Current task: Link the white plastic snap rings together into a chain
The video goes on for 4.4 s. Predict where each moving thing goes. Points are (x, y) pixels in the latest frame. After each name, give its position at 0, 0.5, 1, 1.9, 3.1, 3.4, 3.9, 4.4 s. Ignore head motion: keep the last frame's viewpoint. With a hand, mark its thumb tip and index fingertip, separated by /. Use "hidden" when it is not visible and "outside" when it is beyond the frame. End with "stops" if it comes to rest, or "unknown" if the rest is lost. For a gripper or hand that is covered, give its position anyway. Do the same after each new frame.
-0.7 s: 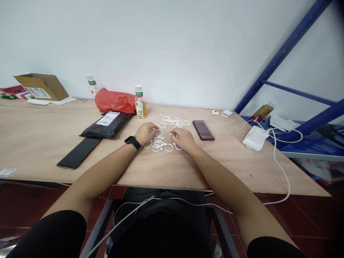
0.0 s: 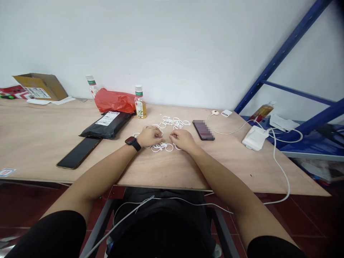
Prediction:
white plastic snap ring: hidden hidden hidden (158, 134) (164, 135) (165, 133) (164, 132) (166, 134)
left hand: (164, 140)/(160, 139) (160, 140)/(162, 140) (162, 141)/(163, 141) (157, 134)/(156, 135) (163, 133)/(164, 132) (166, 136)/(165, 132) (166, 138)/(164, 135) (166, 137)/(166, 137)

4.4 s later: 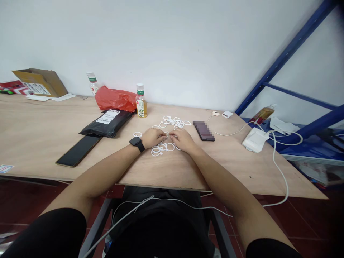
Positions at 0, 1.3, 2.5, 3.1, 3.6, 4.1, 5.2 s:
white plastic snap ring: (167, 134) (168, 133) (178, 140) (178, 140) (178, 140) hidden hidden
white plastic snap ring: hidden hidden (177, 128) (176, 131) (176, 132) (177, 133) (165, 134)
left hand: (166, 137)/(167, 137) (170, 136)/(169, 133) (164, 132)/(163, 133) (165, 135)/(165, 136) (166, 136)/(165, 137) (167, 137)/(166, 137) (167, 130)/(169, 129)
right hand: (171, 136)/(168, 135) (170, 133)/(167, 133) (180, 128)/(177, 124) (180, 133)/(177, 130) (179, 132)/(178, 128) (179, 134)/(177, 130) (171, 134)/(163, 128)

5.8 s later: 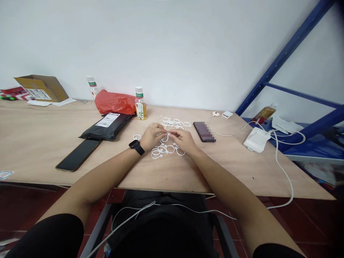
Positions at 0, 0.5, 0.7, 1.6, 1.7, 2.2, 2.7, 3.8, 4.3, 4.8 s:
white plastic snap ring: (163, 127) (163, 127) (163, 127) (163, 127) (163, 127) (163, 127) (163, 127) (163, 127) (163, 128) (169, 134)
left hand: (168, 134)/(168, 134) (170, 136)/(169, 135) (170, 136)/(169, 136) (168, 136)/(169, 138) (168, 136)/(168, 138) (169, 135)/(169, 135) (169, 134)/(169, 135) (152, 132)/(156, 130) (162, 131)/(162, 130) (169, 135)/(170, 133)
right hand: (170, 135)/(167, 133) (170, 135)/(170, 136) (170, 135)/(170, 137) (175, 136)/(173, 135) (175, 137)/(173, 138) (170, 135)/(167, 136) (170, 134)/(169, 133) (172, 138)/(171, 137) (172, 137)/(169, 131) (170, 135)/(168, 133)

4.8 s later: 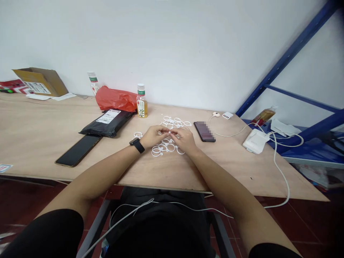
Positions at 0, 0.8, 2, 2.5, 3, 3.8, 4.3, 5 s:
white plastic snap ring: hidden hidden (180, 127) (181, 129) (181, 128) (181, 130) (173, 133) (178, 134)
left hand: (169, 133)/(170, 132) (169, 133)/(168, 133) (165, 134)/(166, 135) (167, 136)/(168, 136) (167, 135)/(167, 135) (167, 135)/(166, 135) (170, 137)/(171, 127) (173, 142)/(174, 139)
right hand: (170, 133)/(169, 131) (171, 133)/(169, 132) (183, 129)/(180, 127) (183, 133)/(182, 132) (184, 128)/(181, 128) (184, 123)/(186, 126) (179, 123)/(180, 125) (180, 123)/(179, 126)

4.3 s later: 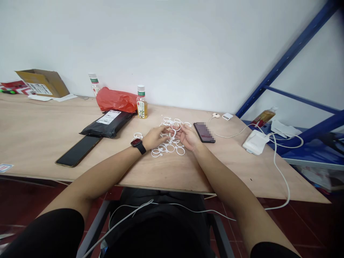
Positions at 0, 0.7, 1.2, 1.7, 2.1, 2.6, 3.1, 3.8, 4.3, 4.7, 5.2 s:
white plastic snap ring: (173, 133) (178, 135) (176, 137) (169, 132) (165, 137) hidden hidden hidden hidden hidden hidden
white plastic snap ring: (176, 127) (179, 126) (174, 130) (176, 129) (180, 129) (170, 130) (168, 133) (169, 135) (169, 136) (171, 134) (171, 134)
left hand: (169, 137)/(171, 128) (173, 143)/(174, 140) (174, 145)/(178, 138) (171, 139)/(167, 137) (164, 132)/(160, 132) (163, 129)/(162, 129) (167, 131)/(167, 130) (169, 134)/(166, 136) (171, 136)/(168, 137) (168, 135)/(168, 135) (167, 136)/(168, 135)
right hand: (179, 124)/(180, 126) (180, 124)/(179, 127) (176, 126)/(176, 129) (179, 126)/(178, 124) (183, 123)/(182, 124) (172, 133)/(174, 133) (170, 137)/(171, 137) (170, 135)/(169, 136) (172, 135)/(170, 137) (179, 128)/(177, 126) (189, 129)/(187, 124)

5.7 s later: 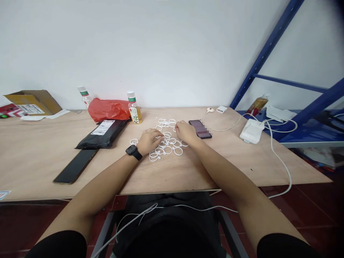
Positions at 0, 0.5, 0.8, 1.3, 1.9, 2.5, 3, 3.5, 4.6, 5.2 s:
white plastic snap ring: (176, 128) (176, 129) (166, 132) (165, 136) (164, 136) (166, 136) (166, 136) hidden hidden hidden
white plastic snap ring: hidden hidden hidden hidden hidden (159, 128) (159, 128) (159, 128) (165, 131) (165, 134)
left hand: (163, 138)/(164, 137) (163, 138)/(164, 137) (163, 137)/(164, 132) (164, 137)/(165, 136) (164, 136)/(163, 136) (156, 128)/(157, 128) (143, 130)/(143, 130) (157, 134)/(157, 129) (162, 134)/(163, 134) (165, 135)/(164, 134)
right hand: (178, 128)/(176, 127) (181, 130)/(177, 129) (170, 135)/(166, 134) (167, 137)/(164, 136) (165, 136)/(164, 136) (170, 132)/(167, 131) (175, 134)/(171, 134) (173, 134)/(171, 134) (169, 133)/(166, 130) (166, 135)/(163, 134)

